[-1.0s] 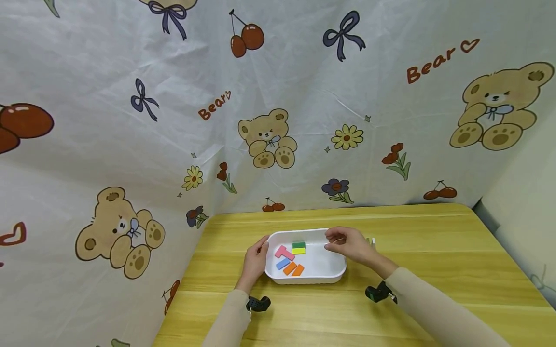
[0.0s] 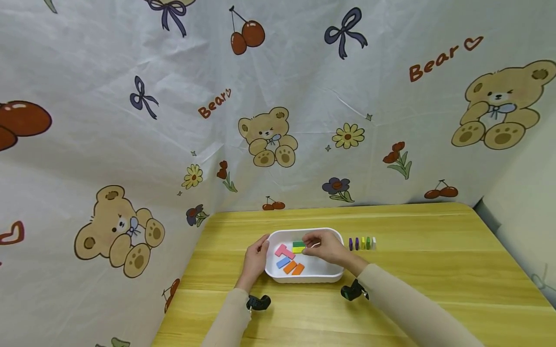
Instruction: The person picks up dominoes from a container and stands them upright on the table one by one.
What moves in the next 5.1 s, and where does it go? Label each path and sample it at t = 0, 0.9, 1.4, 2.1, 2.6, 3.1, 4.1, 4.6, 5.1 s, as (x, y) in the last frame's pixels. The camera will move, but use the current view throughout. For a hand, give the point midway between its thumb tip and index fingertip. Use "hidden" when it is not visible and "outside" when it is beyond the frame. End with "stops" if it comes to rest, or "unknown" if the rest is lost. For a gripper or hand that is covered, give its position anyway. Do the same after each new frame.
orange domino: (298, 270) (298, 270) (298, 270) (298, 269) (299, 266) (300, 266) (300, 264) (299, 258) (302, 254)
right hand: (306, 248) (297, 261) (300, 269) (304, 271) (306, 269) (302, 270) (302, 268) (302, 263) (302, 259)

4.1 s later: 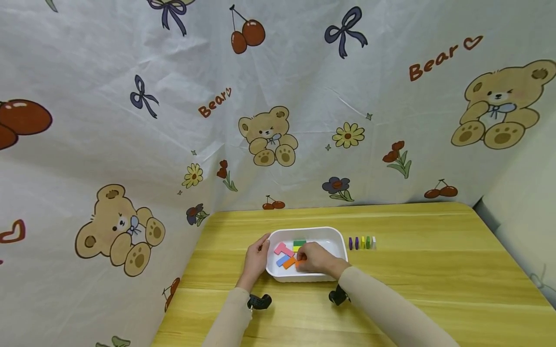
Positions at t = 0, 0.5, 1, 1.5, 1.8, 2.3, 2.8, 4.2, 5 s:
orange domino: (300, 263) (299, 258) (302, 253) (305, 252) (311, 252) (319, 248) (326, 246) (363, 237) (379, 236)
right hand: (302, 268) (302, 262) (302, 258) (305, 258) (313, 257) (321, 254) (328, 251) (365, 241) (382, 239)

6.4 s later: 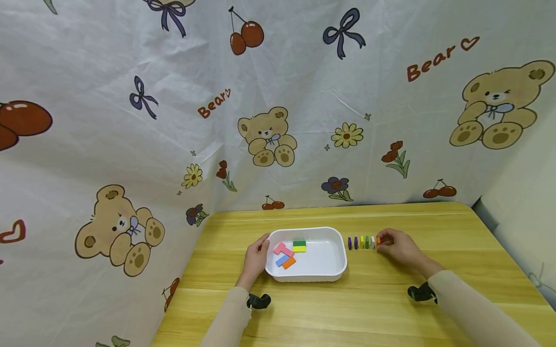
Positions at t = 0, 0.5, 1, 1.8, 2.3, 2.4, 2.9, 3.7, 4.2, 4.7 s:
right hand: (382, 245) (383, 245) (382, 245) (383, 243) (375, 245) (373, 245) (360, 243) (340, 242) (327, 245) (317, 247)

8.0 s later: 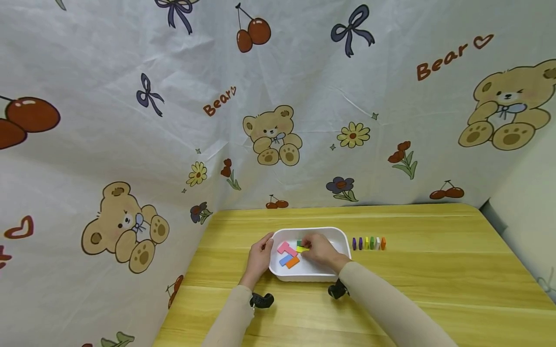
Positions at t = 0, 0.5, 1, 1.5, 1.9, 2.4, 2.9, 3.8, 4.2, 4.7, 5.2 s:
yellow domino: (301, 249) (301, 249) (302, 251) (301, 253) (302, 250) (303, 249) (302, 248) (318, 249) (327, 248) (340, 243) (350, 240)
right hand: (306, 253) (303, 254) (304, 254) (303, 255) (304, 253) (306, 252) (305, 251) (321, 253) (330, 252) (344, 247) (354, 245)

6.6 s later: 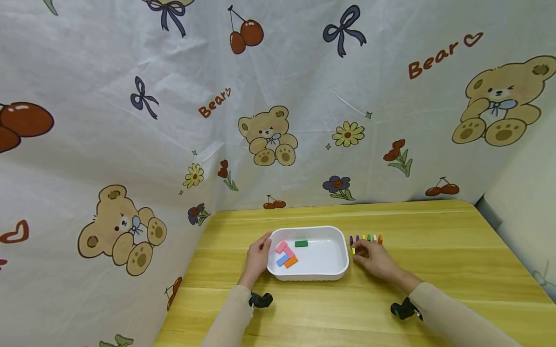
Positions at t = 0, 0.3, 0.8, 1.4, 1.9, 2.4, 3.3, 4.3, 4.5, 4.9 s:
right hand: (357, 255) (357, 255) (356, 256) (357, 253) (353, 245) (343, 246) (321, 248) (308, 245) stops

